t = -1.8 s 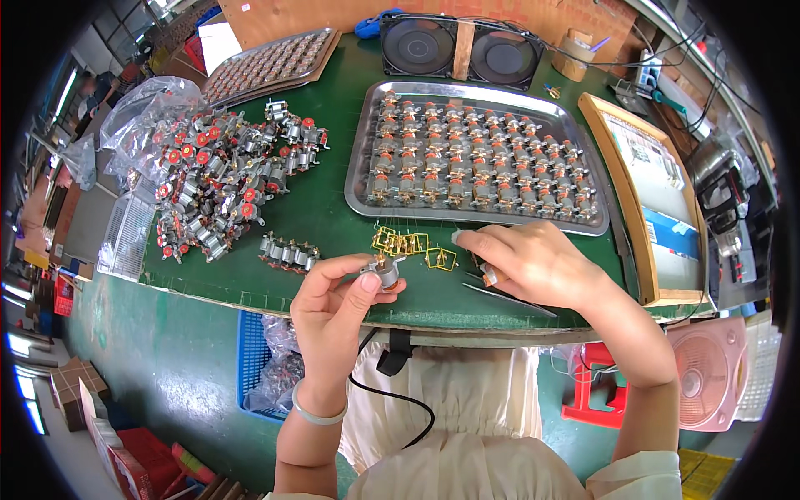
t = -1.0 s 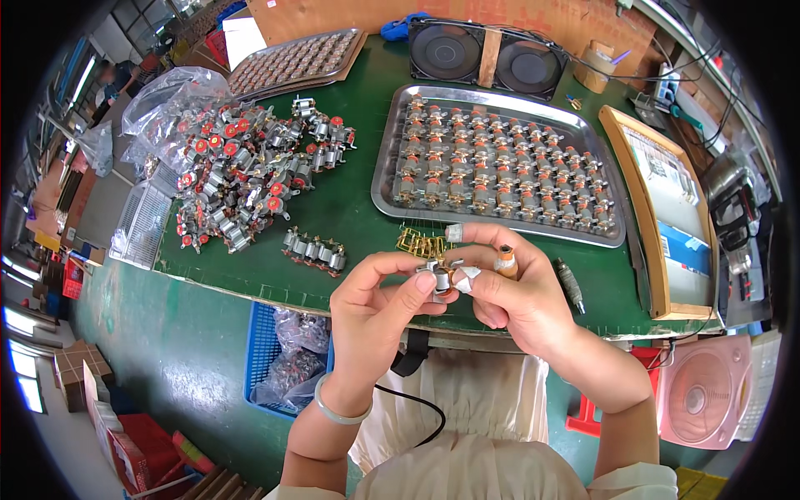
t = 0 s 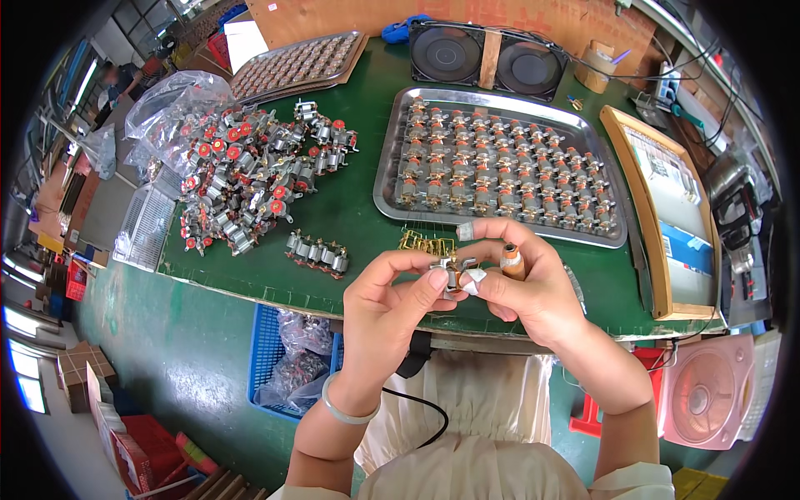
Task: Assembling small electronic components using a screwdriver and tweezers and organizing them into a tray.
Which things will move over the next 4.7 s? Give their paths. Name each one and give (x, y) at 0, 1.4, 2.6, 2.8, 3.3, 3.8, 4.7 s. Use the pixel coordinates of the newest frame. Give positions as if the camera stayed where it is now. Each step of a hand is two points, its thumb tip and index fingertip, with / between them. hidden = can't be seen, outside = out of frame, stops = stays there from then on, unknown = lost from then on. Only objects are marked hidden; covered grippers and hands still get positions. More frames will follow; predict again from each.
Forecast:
small silver cylindrical component: (449, 276) (418, 251) (409, 258) (408, 258) (422, 263) (458, 291) (459, 291)
orange-handled screwdriver: (511, 262) (480, 306) (485, 300) (478, 300) (535, 281) (501, 244) (490, 232)
small brass bracket: (458, 270) (430, 260) (422, 265) (422, 265) (430, 272) hidden hidden
left hand: (438, 272)/(435, 256) (404, 260)/(402, 229) (398, 275)/(389, 236) (395, 274)/(386, 235) (406, 270)/(405, 236) (453, 308)/(455, 275) (454, 303)/(458, 278)
right hand: (473, 279)/(470, 232) (486, 311)/(485, 293) (502, 304)/(491, 296) (485, 290)/(474, 309) (544, 272)/(547, 253) (509, 252)/(517, 186) (504, 222)/(483, 173)

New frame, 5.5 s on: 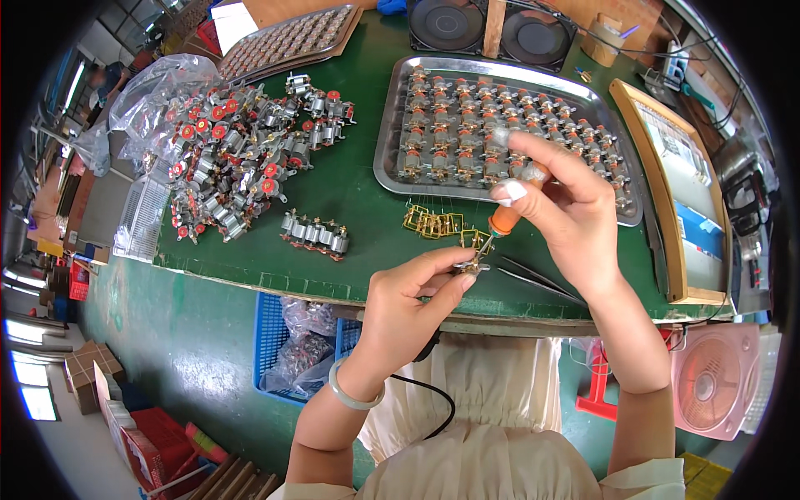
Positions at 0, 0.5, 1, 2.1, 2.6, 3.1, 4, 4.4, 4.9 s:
small silver cylindrical component: (471, 267) (470, 268) (469, 270) (456, 244) (449, 233) (450, 234) (484, 265) (483, 261) (477, 257)
orange-handled screwdriver: (508, 214) (509, 221) (545, 271) (577, 292) (520, 303) (517, 301) (539, 298) (541, 283) (538, 269)
left hand: (465, 282)/(468, 252) (466, 282)/(467, 253) (442, 258)/(461, 235) (438, 249)/(441, 213) (433, 246)/(434, 209) (440, 252)/(431, 210) (462, 261)/(461, 243) (462, 266)/(460, 249) (455, 263)/(451, 248)
right hand: (507, 191)/(503, 145) (485, 182)/(513, 206) (504, 273)/(489, 257) (581, 277)/(558, 260) (515, 307)/(525, 284) (536, 285)/(495, 296) (492, 290)/(492, 264) (497, 281)/(491, 257) (503, 271)/(483, 257)

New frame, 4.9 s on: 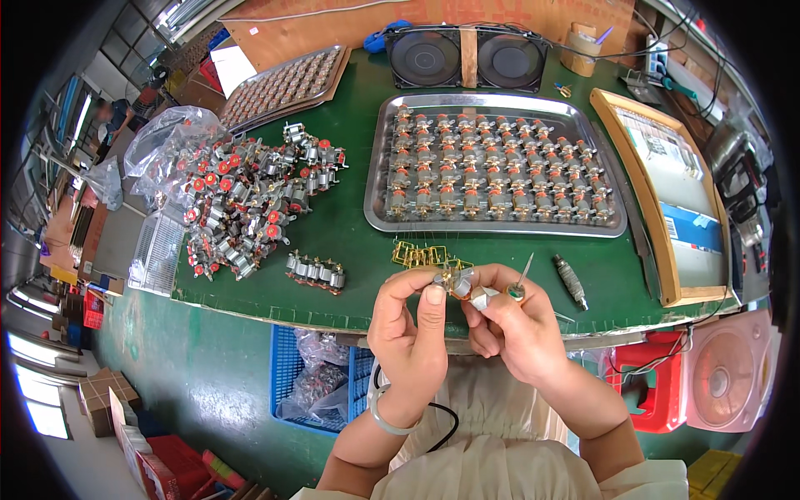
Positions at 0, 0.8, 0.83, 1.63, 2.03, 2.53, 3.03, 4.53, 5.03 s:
small silver cylindrical component: (458, 285) (450, 274) (451, 273) (463, 280) (468, 281) (459, 272) (451, 270) (488, 273) (492, 274)
orange-handled screwdriver: (516, 291) (539, 320) (542, 318) (535, 346) (555, 316) (553, 336) (544, 307) (593, 293) (580, 344)
metal tweezers: (560, 315) (517, 297) (517, 294) (492, 303) (495, 309) (503, 310) (524, 283) (539, 296) (539, 296)
gray tape-wrapped tool: (570, 280) (570, 280) (570, 280) (570, 280) (570, 280) (570, 280) hidden (571, 270) (546, 296)
left hand: (437, 291)/(433, 278) (428, 279)/(436, 270) (427, 278)/(435, 270) (464, 306)/(448, 284) (468, 304)/(454, 283) (464, 295)/(446, 278) (461, 285)/(443, 280) (496, 293)/(487, 284) (501, 290)/(496, 282)
right hand: (482, 296)/(465, 284) (536, 317)/(538, 282) (536, 316)/(538, 283) (515, 329)/(509, 300) (517, 322)/(506, 302) (519, 337)/(513, 310) (537, 302)/(553, 289) (575, 296)/(583, 271) (558, 314)/(568, 288)

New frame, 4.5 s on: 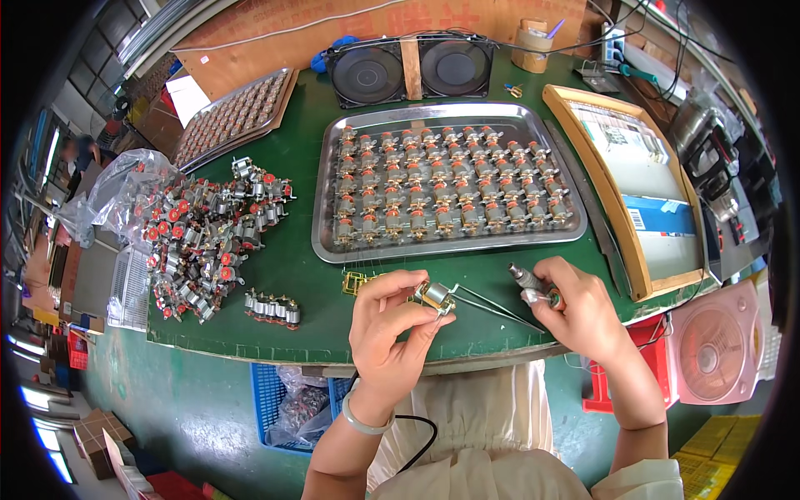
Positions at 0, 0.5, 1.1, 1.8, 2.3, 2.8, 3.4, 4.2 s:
small silver cylindrical component: (435, 296) (438, 298) (440, 285) (477, 203) (520, 135) hidden hidden hidden
small silver cylindrical component: (292, 315) (292, 315) (292, 315) (292, 315) (292, 315) (292, 315) (290, 311) (313, 317)
orange-handled screwdriver: (554, 300) (537, 359) (549, 281) (511, 210) (489, 216) (461, 224) (318, 307) (354, 311)
gray tape-wrapped tool: (528, 280) (495, 317) (500, 309) (525, 280) stops
left hand: (447, 315)/(434, 309) (450, 312)/(442, 307) (450, 305)/(442, 300) (464, 306)/(400, 251) (452, 310)/(440, 291) (402, 323)/(402, 313) (284, 317)/(279, 295) (324, 329)/(311, 300)
right hand: (535, 304)/(541, 279) (513, 330)/(517, 306) (510, 298)/(507, 317) (520, 206)/(509, 195) (533, 139)/(520, 130) (450, 234)/(427, 215) (317, 332)/(322, 303) (336, 316)/(325, 302)

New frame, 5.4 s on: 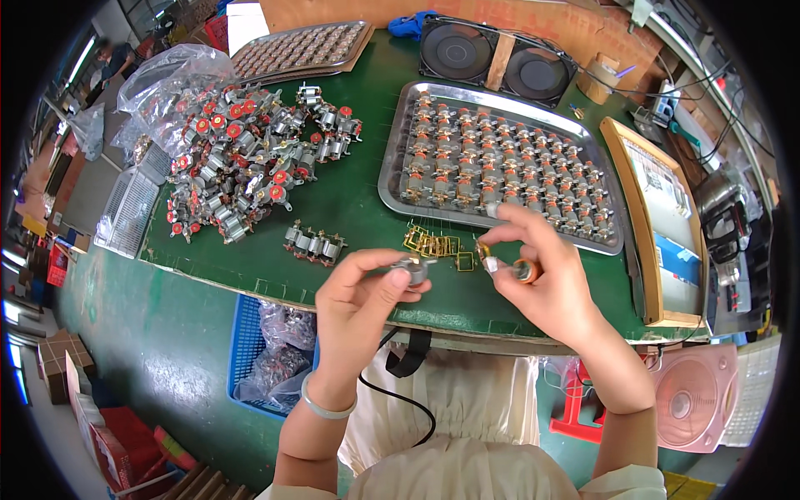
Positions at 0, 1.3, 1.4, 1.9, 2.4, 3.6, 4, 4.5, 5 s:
small silver cylindrical component: (411, 270) (413, 242) (411, 239) (420, 240) (427, 248) (475, 286) stops
orange-handled screwdriver: (524, 270) (476, 301) (478, 298) (478, 302) (496, 302) (522, 242) (513, 241) (519, 252) (521, 234)
small brass bracket: (482, 251) (422, 255) (420, 252) (432, 249) (439, 256) hidden hidden hidden hidden
left hand: (401, 271)/(401, 254) (398, 249)/(397, 215) (396, 246)/(396, 213) (405, 253)/(396, 213) (412, 263)/(396, 222) (465, 299)/(471, 269) stops
right hand: (497, 272)/(498, 215) (481, 320)/(477, 283) (483, 315)/(477, 277) (502, 293)/(467, 288) (513, 292)/(488, 306) (528, 250)/(538, 187) (533, 240)/(522, 186) (530, 235)/(531, 192) (527, 242)/(523, 182)

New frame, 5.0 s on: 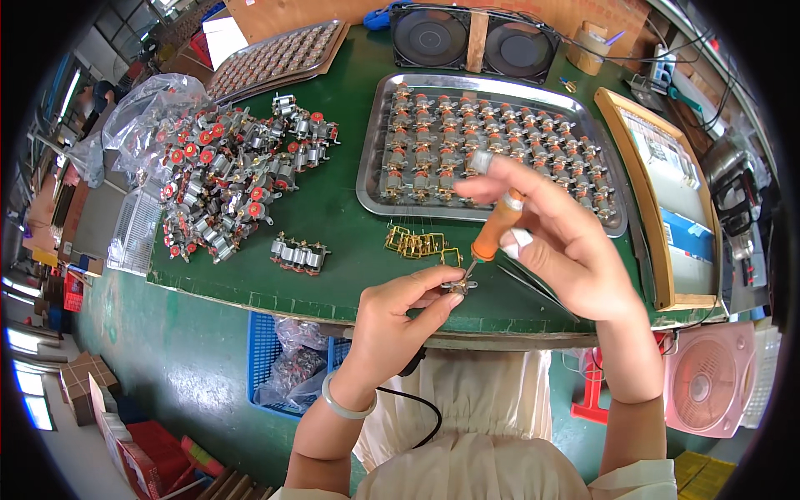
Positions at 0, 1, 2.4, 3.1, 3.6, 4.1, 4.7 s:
small silver cylindrical component: (459, 286) (450, 282) (461, 278) (461, 271) (434, 263) (458, 259) (470, 272)
orange-handled screwdriver: (495, 229) (530, 266) (526, 299) (514, 311) (563, 289) (550, 334) (587, 291)
gray tape-wrapped tool: (568, 266) (568, 266) (568, 266) (568, 266) (561, 258) (520, 298) (543, 271)
small brass bracket: hidden (447, 266) (453, 268) (447, 262) (423, 253) (447, 250) (461, 261)
left hand: (452, 298)/(455, 270) (422, 267)/(445, 248) (439, 272)/(443, 257) (433, 275)/(437, 255) (405, 262)/(412, 245) (430, 258)/(445, 242) (443, 264)/(458, 249)
right hand: (502, 237)/(492, 172) (486, 271)/(475, 258) (481, 300)/(468, 279) (475, 296)/(474, 273) (549, 282)/(559, 252) (524, 311)/(539, 286) (548, 287)/(553, 276)

